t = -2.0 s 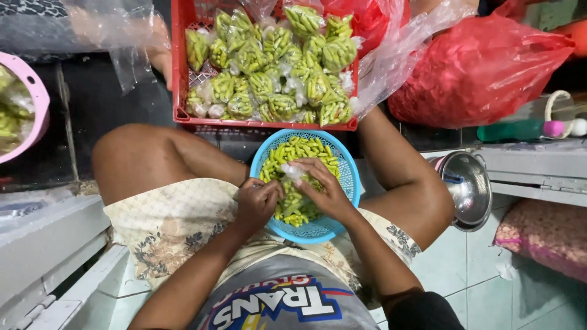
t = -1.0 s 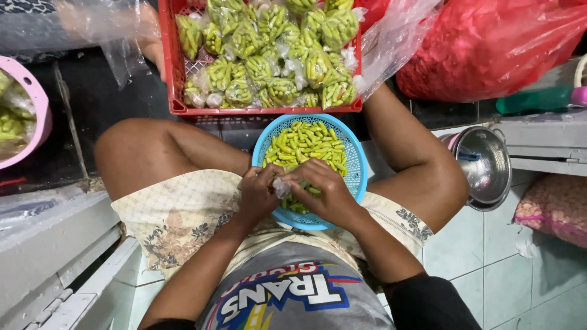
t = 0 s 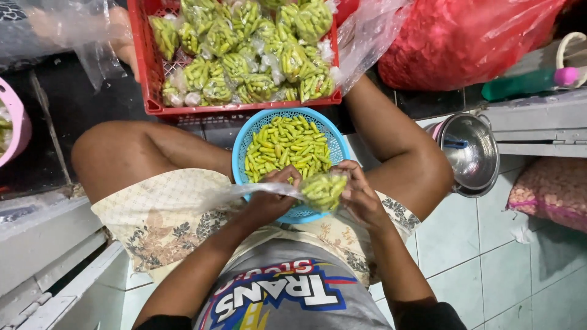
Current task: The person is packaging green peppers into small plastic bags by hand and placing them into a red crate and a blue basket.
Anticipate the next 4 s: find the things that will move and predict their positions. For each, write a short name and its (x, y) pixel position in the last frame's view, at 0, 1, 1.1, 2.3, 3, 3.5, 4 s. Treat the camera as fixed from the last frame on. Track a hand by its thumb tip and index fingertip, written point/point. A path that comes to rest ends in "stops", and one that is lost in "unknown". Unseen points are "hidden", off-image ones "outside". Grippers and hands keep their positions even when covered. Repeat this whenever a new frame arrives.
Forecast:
small clear bag of green peppers: (321, 190) (348, 188) (364, 175) (369, 175) hidden hidden hidden
left hand: (301, 187)/(297, 187) (314, 212)/(315, 202) (299, 207)/(299, 202) (257, 174)/(249, 174) (254, 171)/(251, 174) (258, 170)/(253, 173) (259, 169)/(256, 173)
right hand: (342, 190)/(336, 162) (376, 175)/(373, 171) (391, 179)/(395, 174) (437, 169)/(452, 162) unknown

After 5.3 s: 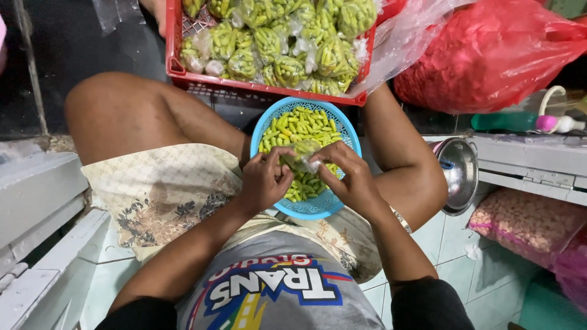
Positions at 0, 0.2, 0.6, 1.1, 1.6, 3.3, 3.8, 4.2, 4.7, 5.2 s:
small clear bag of green peppers: (304, 156) (301, 161) (299, 169) (304, 167) (326, 198) (376, 215) (387, 221) (403, 198) (419, 23) hidden
left hand: (285, 165)/(292, 159) (285, 167)/(296, 160) (289, 169)/(295, 162) (308, 188)/(318, 175) (325, 200)/(310, 206) (311, 175)/(308, 203) (310, 226)/(341, 219) (317, 261)/(337, 221) (314, 254)/(337, 232) (314, 245)/(332, 236)
right hand: (315, 166)/(311, 160) (312, 165)/(308, 159) (317, 174)/(307, 153) (324, 212)/(310, 203) (323, 226)/(321, 178) (406, 233)/(413, 231) (428, 247)/(447, 236) (459, 231)/(481, 227) (510, 51)/(525, 41) outside

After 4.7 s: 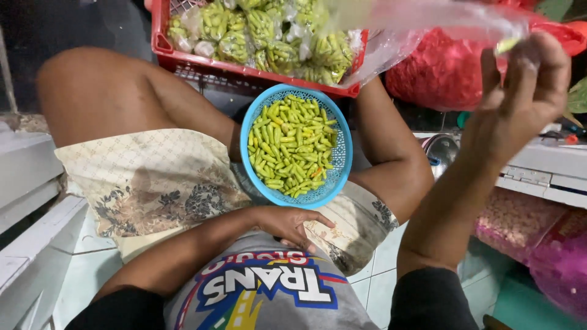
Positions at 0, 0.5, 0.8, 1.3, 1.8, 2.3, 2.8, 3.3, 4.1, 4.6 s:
small clear bag of green peppers: (353, 16) (353, 16) (358, 11) (363, 69) (315, 178) (303, 187) (295, 189) (290, 188) (343, 186) (340, 175)
left hand: (309, 251)/(331, 228) (308, 242)/(327, 233) (310, 240)/(328, 234) (314, 233)/(328, 230) (307, 230)/(312, 207) (297, 224)/(304, 208) (299, 209)/(305, 204) (307, 214)/(301, 223) (270, 185)/(268, 176) (260, 182)/(264, 176)
right hand: (522, 52)/(538, 42) outside (361, 11)/outside (391, 74)/(402, 66) (335, 209)/(328, 204) (318, 231)/(313, 227) (365, 224)/(364, 218) (288, 213)/(292, 169) (352, 201)/(362, 168) (357, 186)/(361, 185)

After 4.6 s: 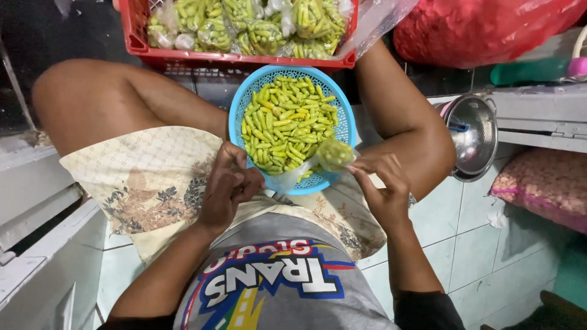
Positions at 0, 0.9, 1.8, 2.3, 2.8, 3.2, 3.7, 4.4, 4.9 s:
small clear bag of green peppers: (334, 156) (327, 167) (402, 133) hidden hidden hidden hidden hidden hidden
small clear bag of green peppers: (310, 16) (310, 16) (310, 16) (310, 16) (310, 16) (310, 16) (318, 52) (279, 163) (310, 193)
left hand: (241, 174)/(242, 167) (240, 173)/(242, 174) (245, 172)/(246, 174) (247, 163)/(252, 162) (250, 154)/(252, 155) (256, 155)/(259, 155) (261, 162)/(265, 147) (288, 178)/(300, 170) (297, 187)/(307, 183)
right hand: (350, 166)/(353, 164) (396, 195)/(416, 192) (488, 143)/(509, 128) unknown

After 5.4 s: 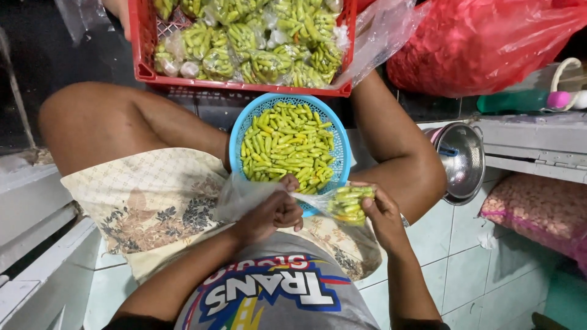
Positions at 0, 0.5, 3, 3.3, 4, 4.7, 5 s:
small clear bag of green peppers: (347, 204) (368, 192) hidden hidden hidden hidden hidden
small clear bag of green peppers: outside outside outside (331, 31) (321, 157) (315, 212) (310, 227)
left hand: (296, 193)/(289, 197) (290, 187)/(289, 180) (295, 225)/(326, 216) (294, 219)/(323, 215) (299, 206)/(309, 204) (292, 228)/(305, 226) (289, 201)/(308, 192)
right hand: (365, 198)/(358, 182) (401, 192)/(399, 182) unknown

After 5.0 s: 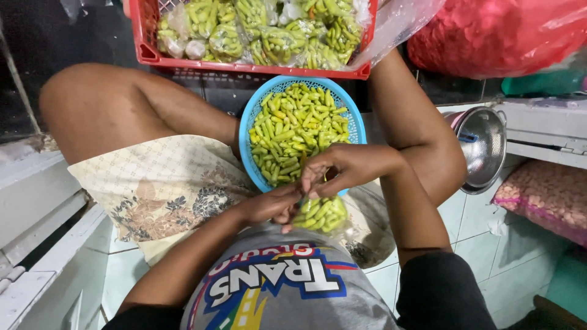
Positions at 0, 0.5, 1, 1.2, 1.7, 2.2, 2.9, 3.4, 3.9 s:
small clear bag of green peppers: (320, 214) (297, 191) (291, 187) (283, 187) (303, 186) (308, 191) (350, 181) (360, 194) (343, 177)
left hand: (299, 187)/(319, 178) (282, 167)/(314, 168) (272, 165)/(298, 168) (280, 183)/(293, 170) (284, 168)/(309, 170) (284, 181)/(296, 144) (268, 172)/(270, 132) (263, 171)/(263, 136) (263, 175)/(260, 133)
right hand: (317, 194)/(309, 190) (309, 191)/(306, 168) (353, 225)/(346, 220) (434, 224)/(443, 216) (367, 188)/(364, 153) (319, 187)/(316, 169) (364, 183)/(366, 182) (389, 172)/(390, 174) (394, 177)/(393, 173)

